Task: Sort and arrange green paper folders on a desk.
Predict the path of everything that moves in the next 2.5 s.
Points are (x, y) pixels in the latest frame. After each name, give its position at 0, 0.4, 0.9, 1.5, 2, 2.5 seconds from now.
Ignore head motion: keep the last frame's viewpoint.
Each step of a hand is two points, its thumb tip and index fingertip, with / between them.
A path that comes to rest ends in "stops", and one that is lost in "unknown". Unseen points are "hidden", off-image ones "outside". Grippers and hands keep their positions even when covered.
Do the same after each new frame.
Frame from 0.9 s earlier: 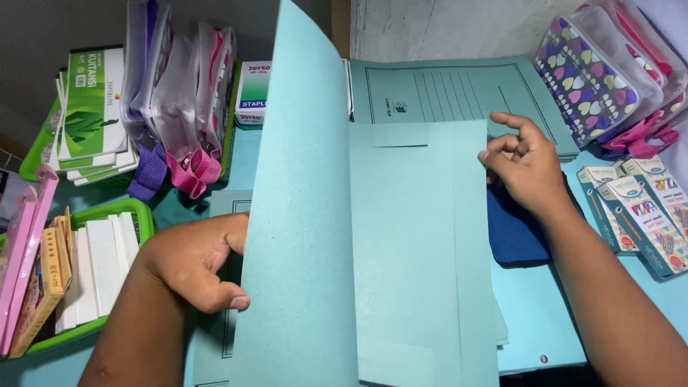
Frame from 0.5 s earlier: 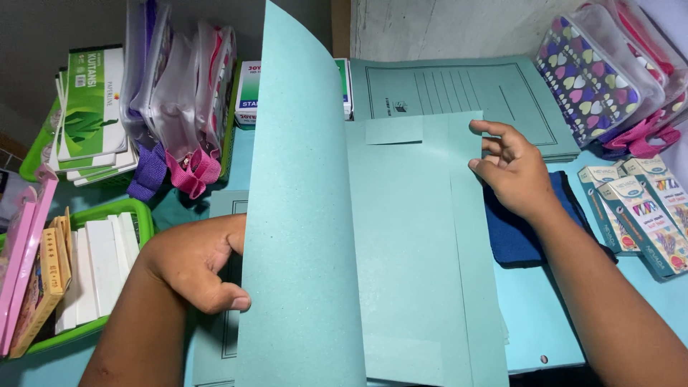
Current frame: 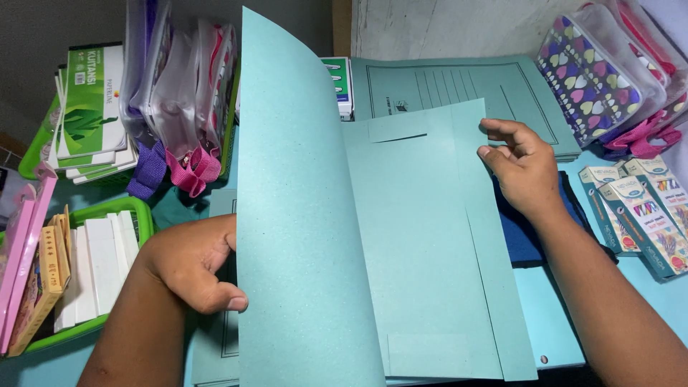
green paper folder: (392, 247) (392, 247) (392, 248) (394, 248) (421, 235) (412, 248)
left hand: (229, 301)/(285, 259) (229, 300)/(286, 257) (229, 298)/(284, 262) (235, 298)/(292, 256) (322, 269)/(349, 226) (330, 242)/(321, 182)
right hand: (482, 151)/(486, 125) (484, 150)/(487, 125) (482, 150)/(485, 126) (483, 151)/(487, 126) (505, 139)/(492, 136) (477, 163)/(489, 118)

